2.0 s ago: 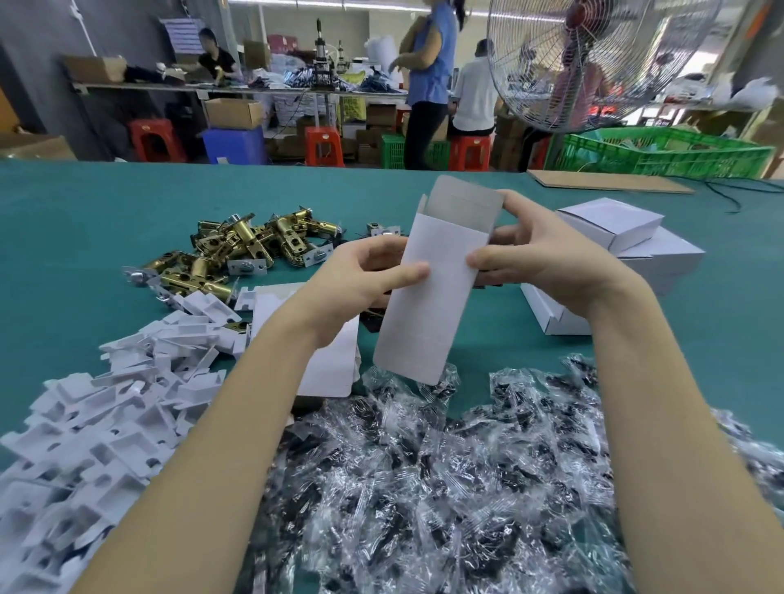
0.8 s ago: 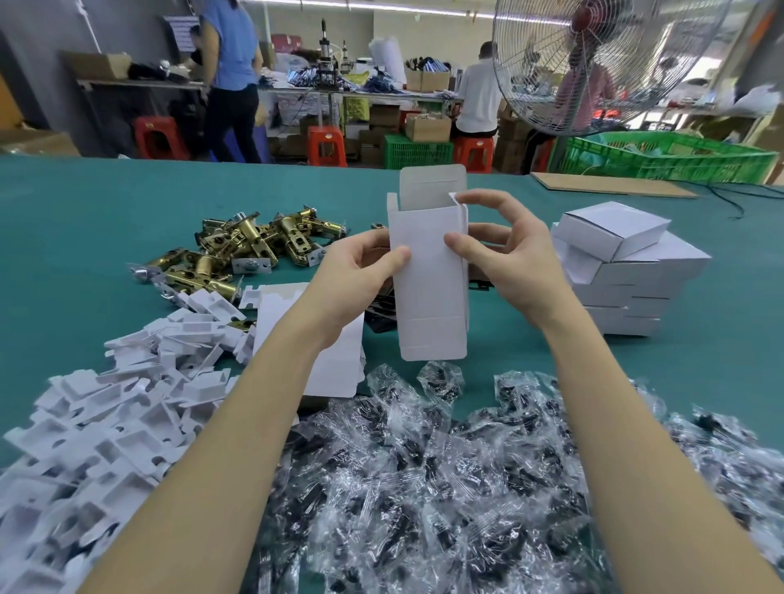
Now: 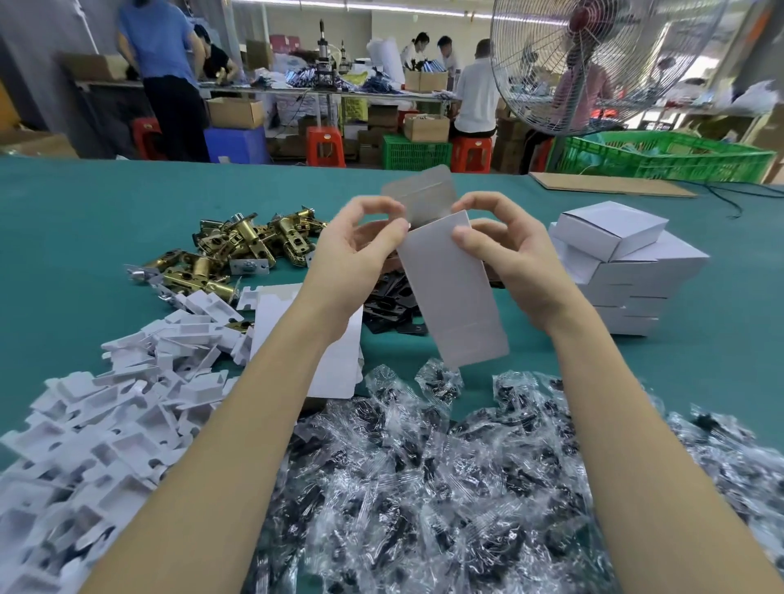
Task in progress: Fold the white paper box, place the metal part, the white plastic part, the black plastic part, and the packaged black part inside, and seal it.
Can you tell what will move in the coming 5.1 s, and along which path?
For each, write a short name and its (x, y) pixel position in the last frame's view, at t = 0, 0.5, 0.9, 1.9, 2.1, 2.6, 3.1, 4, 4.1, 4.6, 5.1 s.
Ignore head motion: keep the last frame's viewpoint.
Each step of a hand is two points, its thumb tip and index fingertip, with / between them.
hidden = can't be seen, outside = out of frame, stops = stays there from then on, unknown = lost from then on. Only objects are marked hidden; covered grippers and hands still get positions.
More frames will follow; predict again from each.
white paper box: (450, 276) (466, 279) (467, 288) (476, 294) (481, 297) (483, 291) (485, 296) (456, 298) (428, 284) (429, 265) (428, 288)
left hand: (401, 224)/(402, 213) (406, 246)/(391, 230) (402, 235)/(420, 199) (419, 232)/(435, 223) (425, 241)/(438, 219) (430, 241)/(439, 221) (434, 241)/(444, 226) (413, 240)/(425, 240) (403, 253)/(414, 259) (399, 246)/(411, 262) (419, 281)/(400, 280)
right hand: (455, 227)/(455, 210) (459, 227)/(449, 214) (459, 228)/(450, 215) (454, 224)/(452, 212) (461, 221)/(451, 213) (467, 214)/(454, 211) (468, 214)/(455, 219) (466, 228)/(442, 224) (458, 268)/(432, 239) (442, 292)/(431, 291) (424, 298)/(421, 291)

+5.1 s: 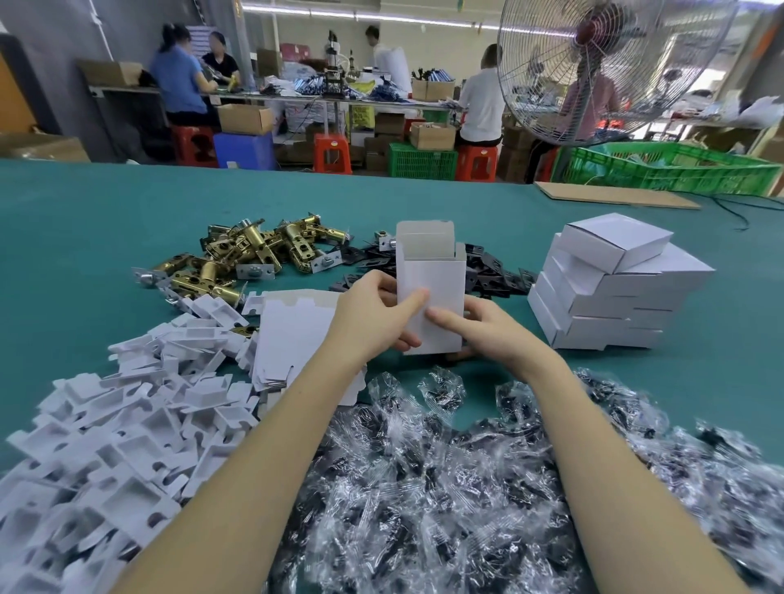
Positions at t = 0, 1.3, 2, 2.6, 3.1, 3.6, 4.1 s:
brass metal latch: (326, 261) hidden hidden (356, 272) (396, 194) (434, 227) hidden
left hand: (422, 289)/(404, 288) (345, 255)/(355, 254) (365, 255)/(356, 252) (340, 256)/(336, 245) (408, 137)/(389, 125) (439, 184)/(439, 180) (429, 246)/(436, 248)
right hand: (427, 306)/(424, 299) (434, 291)/(433, 295) (433, 293)/(434, 295) (432, 294)/(431, 296) (433, 297)/(438, 292) (430, 299)/(430, 292) (424, 306)/(428, 289)

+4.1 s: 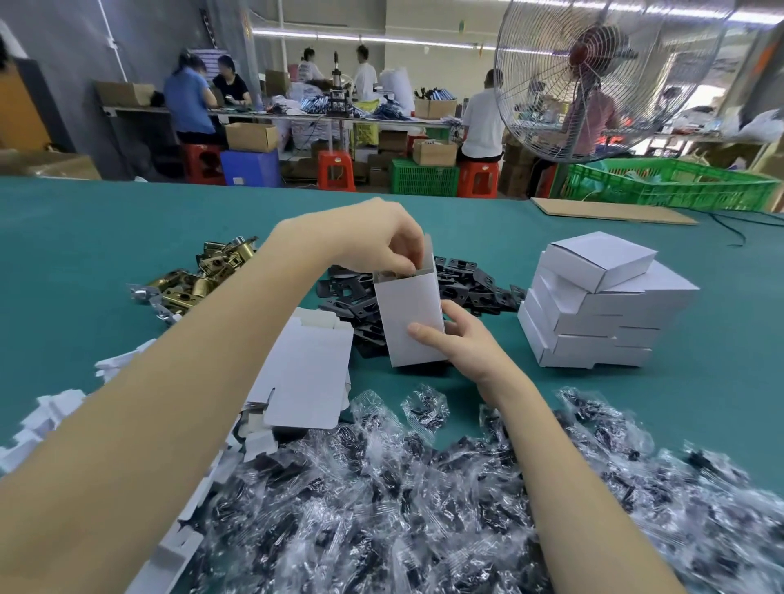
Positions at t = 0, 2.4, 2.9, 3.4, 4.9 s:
white paper box: (410, 315) hidden hidden (446, 320) (422, 305)
right hand: (409, 324)/(414, 307) (220, 372)/(243, 356) (241, 361)/(233, 348) (364, 264)/(363, 254) (493, 294)/(471, 273)

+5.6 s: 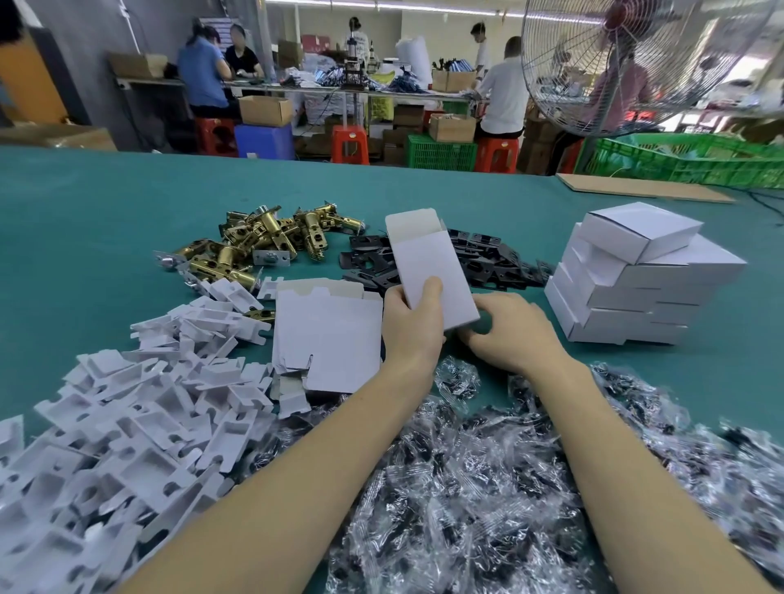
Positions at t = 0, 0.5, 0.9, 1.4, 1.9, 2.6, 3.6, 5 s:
white paper box: (434, 272) (433, 273) (432, 273) (432, 274) (441, 275) (472, 284) (510, 307) (497, 299)
black plastic plate: hidden hidden hidden (483, 317) (498, 278) (531, 219) (523, 256) hidden
left hand: (431, 279)/(423, 284) (431, 280)/(423, 286) (429, 280)/(424, 286) (429, 279)/(423, 285) (438, 278)/(432, 285) (471, 286)/(460, 289) (511, 310)/(496, 314) (500, 307)/(484, 303)
right hand: (463, 327)/(454, 317) (462, 327)/(461, 308) (463, 322)/(446, 307) (462, 321)/(454, 309) (512, 278)/(521, 263) (527, 228)/(519, 222) (527, 253)/(515, 255) (510, 290)/(513, 289)

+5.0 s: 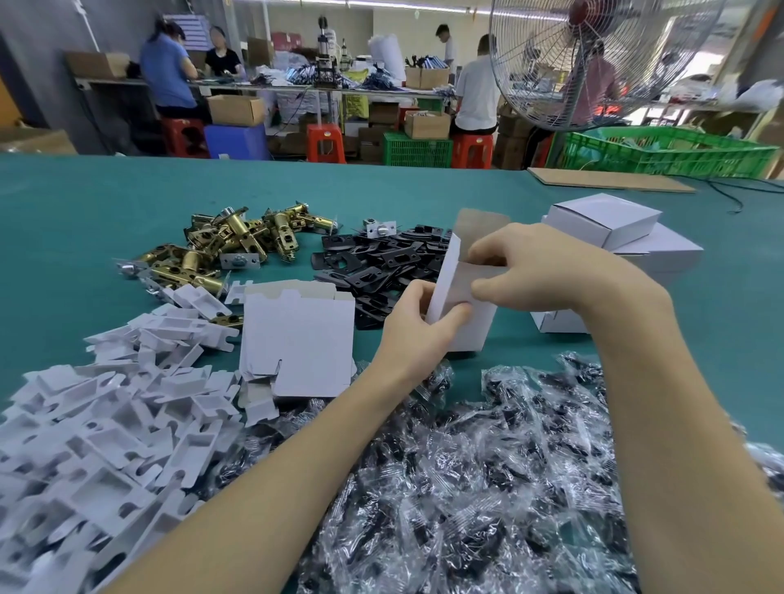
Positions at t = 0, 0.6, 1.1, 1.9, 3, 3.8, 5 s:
white paper box: (467, 294) (466, 281) (465, 280) (422, 275) (421, 285) (433, 289) (446, 297)
black part in clear bag: (434, 380) (434, 380) (434, 380) (434, 380) (422, 247) hidden hidden
left hand: (470, 302)/(454, 299) (465, 303)/(452, 283) (465, 307)/(452, 281) (395, 245)/(428, 265) (398, 236)/(413, 258) (415, 252)/(420, 271) (421, 271)/(427, 280)
right hand: (478, 285)/(481, 284) (484, 222)/(469, 238) (488, 241)/(450, 260) (450, 298)/(436, 285) (438, 230)/(429, 226) (450, 256)/(424, 262) (463, 259)/(454, 272)

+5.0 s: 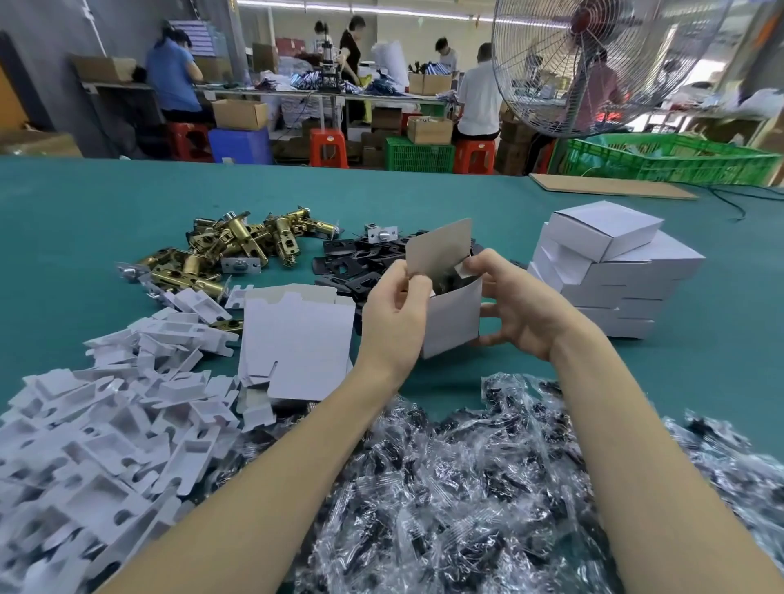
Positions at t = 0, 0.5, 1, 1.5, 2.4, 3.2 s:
white paper box: (446, 304) (445, 318) (440, 316) (440, 316) (445, 328) (470, 313)
left hand: (421, 278)/(427, 287) (453, 255)/(436, 266) (423, 266)/(441, 252) (425, 263)/(441, 257) (436, 296)/(451, 274) (435, 263)/(435, 264)
right hand: (463, 266)/(454, 279) (460, 261)/(444, 297) (467, 256)/(435, 291) (460, 249)/(432, 288) (473, 277)/(455, 266) (472, 268)/(462, 247)

